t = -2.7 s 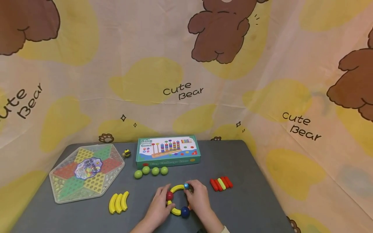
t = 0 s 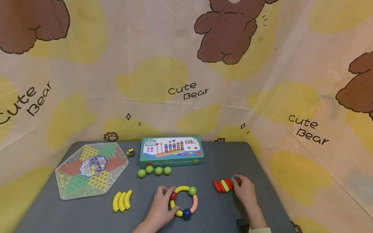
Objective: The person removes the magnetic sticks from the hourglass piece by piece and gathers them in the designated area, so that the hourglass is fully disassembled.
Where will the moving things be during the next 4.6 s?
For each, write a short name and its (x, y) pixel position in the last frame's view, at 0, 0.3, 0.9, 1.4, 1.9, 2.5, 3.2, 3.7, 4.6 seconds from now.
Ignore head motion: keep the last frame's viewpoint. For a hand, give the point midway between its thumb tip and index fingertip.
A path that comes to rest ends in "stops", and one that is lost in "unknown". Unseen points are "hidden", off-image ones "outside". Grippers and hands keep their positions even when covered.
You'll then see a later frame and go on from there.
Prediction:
yellow curved magnetic stick: (174, 208) (174, 208) (177, 211) (173, 207) (168, 203) (167, 207) (145, 193) (137, 197) (133, 196)
red magnetic ball: (173, 196) (173, 196) (173, 196) (175, 190) stops
left hand: (176, 198) (180, 210) (179, 216) (174, 211) (172, 207) (172, 212) (148, 194) (137, 196) (160, 190)
right hand: (231, 179) (211, 181) (187, 193) stops

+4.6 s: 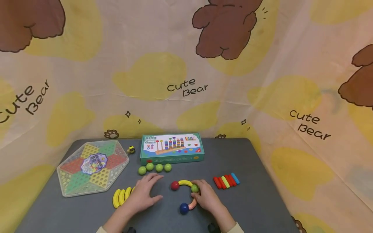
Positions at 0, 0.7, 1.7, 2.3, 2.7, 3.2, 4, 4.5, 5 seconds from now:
red magnetic ball: (175, 186) (176, 186) (177, 182) (175, 170) (178, 165) (178, 167) (175, 168) stops
left hand: (161, 187) (177, 189) (179, 184) (177, 170) (180, 166) (178, 167) (182, 179) (190, 208) (189, 216)

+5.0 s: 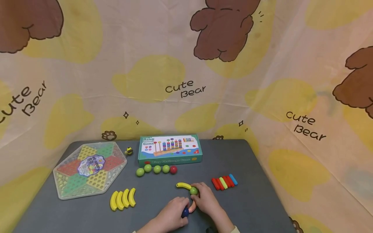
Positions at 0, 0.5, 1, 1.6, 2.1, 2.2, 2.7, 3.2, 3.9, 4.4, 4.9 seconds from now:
dark blue magnetic ball: (185, 212) (183, 208) (184, 186) (183, 168) stops
yellow curved magnetic stick: (184, 185) (184, 185) (184, 185) (184, 185) (184, 185) (184, 185) (184, 185) (184, 185) (182, 192) (175, 191) (174, 193)
left hand: (187, 217) (185, 213) (186, 189) (184, 169) (183, 167) (183, 167) (181, 168) (186, 178) (180, 195) (179, 193) (177, 198)

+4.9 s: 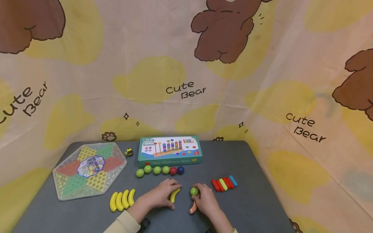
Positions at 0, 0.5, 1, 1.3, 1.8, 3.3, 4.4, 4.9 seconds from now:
yellow curved magnetic stick: (174, 194) (169, 192) (148, 186) (141, 191) (137, 197) stops
pink curved magnetic stick: (194, 208) (194, 208) (194, 208) (194, 208) (194, 208) (185, 205) (172, 191) (148, 191)
left hand: (177, 199) (171, 195) (149, 188) (142, 193) (139, 200) (180, 206) (172, 193) (149, 194)

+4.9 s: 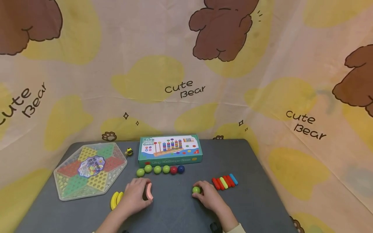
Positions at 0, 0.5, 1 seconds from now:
pink curved magnetic stick: (149, 191) (143, 196) hidden
green magnetic ball: (196, 190) (196, 190) (193, 170)
left hand: (150, 193) (143, 199) (156, 204)
right hand: (190, 193) (190, 192) (188, 171)

